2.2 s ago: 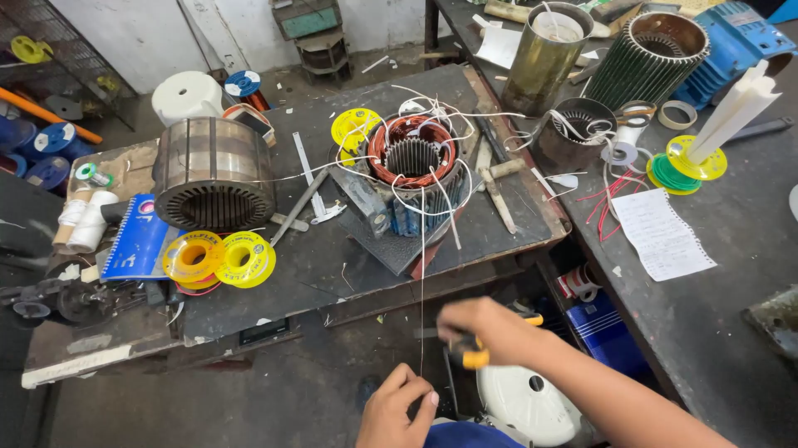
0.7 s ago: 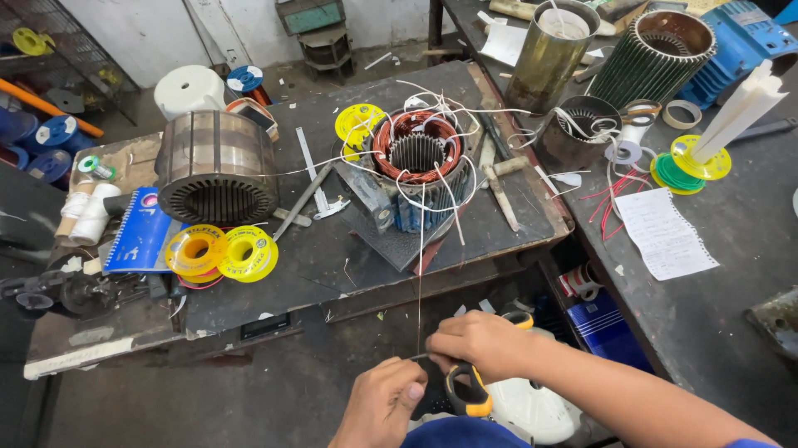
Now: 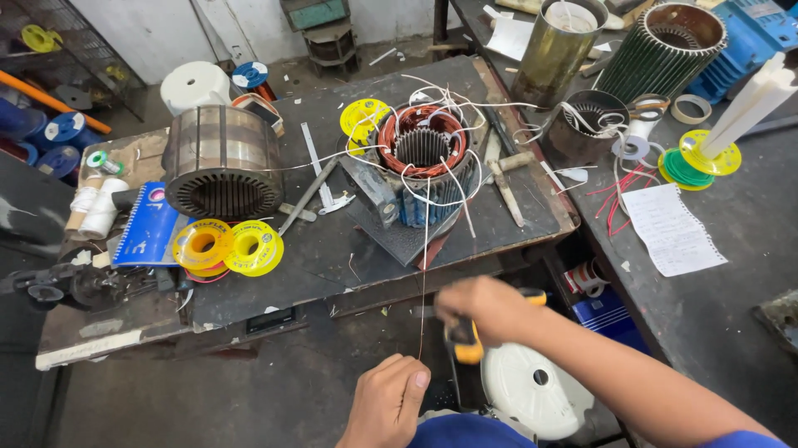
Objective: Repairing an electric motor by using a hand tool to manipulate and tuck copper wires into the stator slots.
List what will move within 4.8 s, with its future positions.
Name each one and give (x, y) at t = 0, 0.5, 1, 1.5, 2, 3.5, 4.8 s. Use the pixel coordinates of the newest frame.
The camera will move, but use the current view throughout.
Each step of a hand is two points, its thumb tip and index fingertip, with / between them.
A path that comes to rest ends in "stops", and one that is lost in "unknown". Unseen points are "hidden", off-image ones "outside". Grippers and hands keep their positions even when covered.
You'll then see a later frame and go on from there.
black and yellow scissors: (466, 329) (467, 342) (459, 292) (458, 325) (464, 358) (457, 285) (456, 296)
left hand: (420, 371)/(417, 397) (424, 373)/(423, 401) (424, 377)/(422, 401) (420, 378)/(420, 400) (417, 377)/(411, 402) (376, 357)/(398, 392) (426, 375)/(409, 398)
right hand: (461, 328)/(455, 322) (462, 342)/(460, 338) (449, 282)/(451, 282) (426, 305)/(426, 309) (454, 347)/(438, 345) (438, 278)/(423, 255) (452, 289)/(450, 284)

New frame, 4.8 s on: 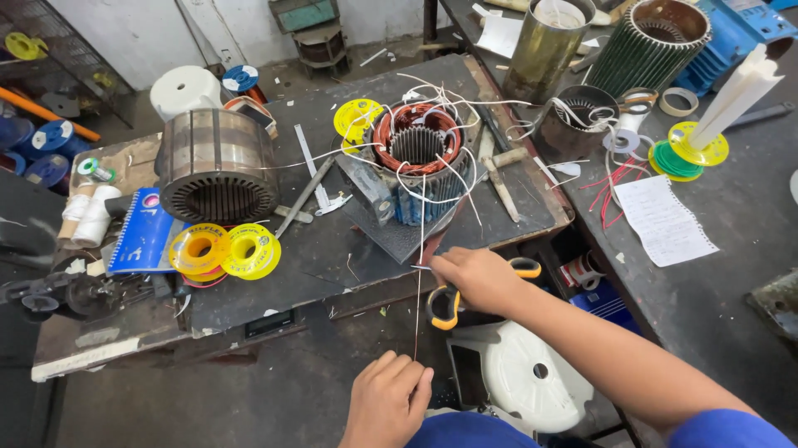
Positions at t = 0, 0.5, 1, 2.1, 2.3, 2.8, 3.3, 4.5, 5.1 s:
black and yellow scissors: (454, 291) (453, 301) (464, 337) (450, 323) (452, 349) (478, 297) (455, 373) (447, 307) (461, 354)
white-sleeved copper lead wire: (420, 265) (421, 265) (417, 264) (415, 269) (414, 267) (378, 219) (416, 270) stops
left hand: (427, 369)/(411, 394) (429, 373)/(414, 395) (429, 374)/(415, 397) (420, 374)/(408, 395) (420, 374)/(409, 393) (304, 298)/(290, 283) (426, 383)/(404, 401) (421, 378)/(405, 396) (420, 377)/(402, 396)
right hand: (450, 284)/(448, 280) (445, 298)/(447, 290) (434, 319)/(434, 320) (443, 328)/(442, 316) (447, 350)/(442, 344) (448, 296)/(447, 294) (427, 347)/(433, 347) (458, 308)/(442, 304) (442, 339)/(434, 339)

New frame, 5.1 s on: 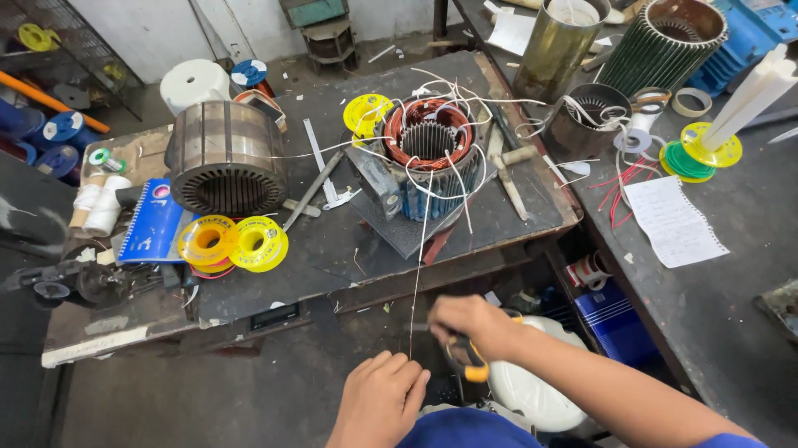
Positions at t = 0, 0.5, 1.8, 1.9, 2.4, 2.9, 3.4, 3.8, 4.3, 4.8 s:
black and yellow scissors: (466, 350) (458, 323) (480, 316) (490, 329) (469, 344) (466, 289) (457, 369) (467, 347) (453, 293) (469, 351)
left hand: (425, 372)/(407, 391) (423, 375)/(408, 391) (438, 378)/(411, 399) (435, 379)/(413, 396) (439, 379)/(419, 393) (439, 375)/(421, 392) (441, 386)/(419, 399) (431, 377)/(413, 392) (428, 373)/(415, 389) (410, 373)/(394, 384)
right hand: (447, 335)/(440, 335) (455, 322)/(452, 315) (475, 310)/(465, 302) (461, 330)/(468, 325) (457, 329)/(460, 328) (453, 272)/(457, 276) (426, 363)/(432, 356) (454, 331)/(439, 329) (442, 278)/(440, 284) (448, 339)/(446, 342)

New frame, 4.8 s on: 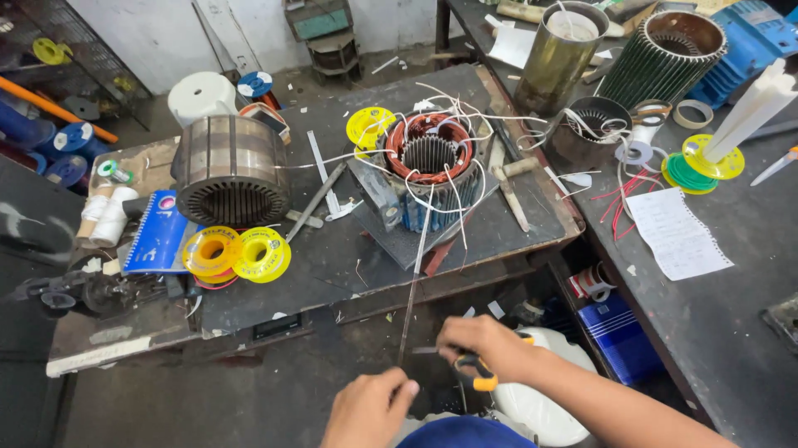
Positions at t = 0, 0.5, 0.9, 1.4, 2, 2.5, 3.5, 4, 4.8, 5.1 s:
black and yellow scissors: (471, 365) (511, 321) (468, 331) (455, 322) (453, 308) (462, 349) (468, 331) (493, 294) (475, 354) (466, 304)
white-sleeved copper lead wire: (415, 274) (393, 231) (422, 276) (422, 276) (429, 277) (415, 281) (388, 258) (431, 274) stops
left hand: (412, 386)/(396, 398) (299, 348)/(323, 336) (434, 391)/(419, 402) (433, 391)/(419, 401) (435, 390)/(421, 398) (427, 393)/(416, 404) (362, 337)/(366, 341) (431, 370)/(436, 396) (442, 382)/(420, 404) (443, 379)/(424, 399)
right hand: (450, 353)/(448, 356) (473, 300)/(474, 309) (455, 316)/(457, 320) (464, 317)/(452, 315) (461, 308)/(452, 298) (453, 333)/(451, 337) (452, 329)/(454, 332) (447, 267)/(446, 270) (465, 355)/(457, 347) (450, 294)/(443, 291)

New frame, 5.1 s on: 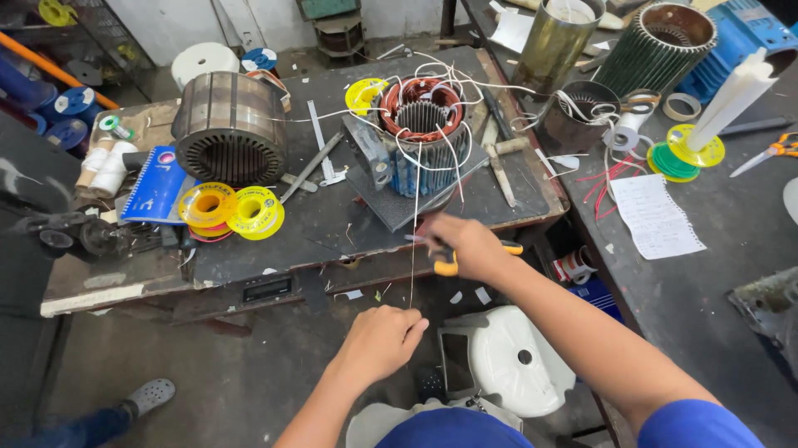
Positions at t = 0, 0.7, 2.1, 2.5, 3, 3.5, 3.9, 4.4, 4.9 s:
black and yellow scissors: (446, 255) (435, 299) (441, 298) (481, 226) (464, 259) (467, 302) (531, 244) (462, 268) (453, 263)
white-sleeved copper lead wire: (415, 225) (409, 232) (401, 231) (419, 219) (419, 194) (421, 207) (422, 211) (418, 223) (416, 226)
white-sleeved copper lead wire: (458, 172) (458, 172) (458, 172) (458, 172) (433, 187) (430, 203) (429, 206) (434, 220) (436, 220)
left hand: (421, 323)/(401, 341) (403, 315)/(400, 336) (388, 330)/(381, 337) (346, 354)/(350, 368) (463, 243)/(460, 234) (441, 225)/(450, 230) (430, 268)/(438, 272) (425, 298)/(426, 298) (417, 311)/(424, 303)
right hand: (432, 245)/(426, 242) (411, 294)/(419, 291) (422, 294)/(428, 291) (453, 238)/(443, 206) (441, 272)/(445, 261) (464, 311)/(444, 306) (503, 244)/(509, 240) (452, 272)/(452, 266) (460, 268)/(451, 262)

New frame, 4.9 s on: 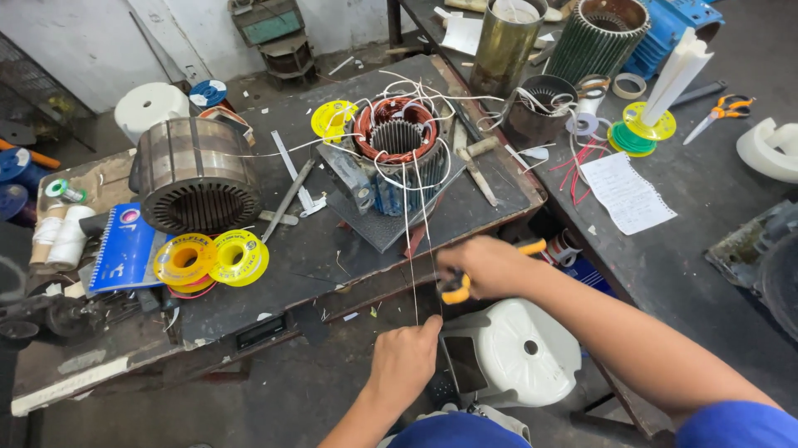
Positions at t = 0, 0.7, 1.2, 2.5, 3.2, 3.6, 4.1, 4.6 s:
black and yellow scissors: (456, 280) (455, 297) (460, 284) (458, 279) (438, 277) (432, 296) (446, 306) (457, 315)
left hand: (429, 334)/(435, 325) (424, 341)/(434, 321) (422, 346)/(437, 328) (415, 357)/(435, 334) (419, 351)/(412, 339) (419, 348)/(408, 342) (429, 363)/(418, 372) (413, 369)/(415, 381)
right hand: (464, 284)/(455, 280) (455, 301)/(451, 294) (447, 288)/(453, 281) (462, 277)/(454, 273) (452, 275)/(445, 270) (449, 298)/(448, 297) (459, 306)/(448, 305) (437, 303)/(440, 303)

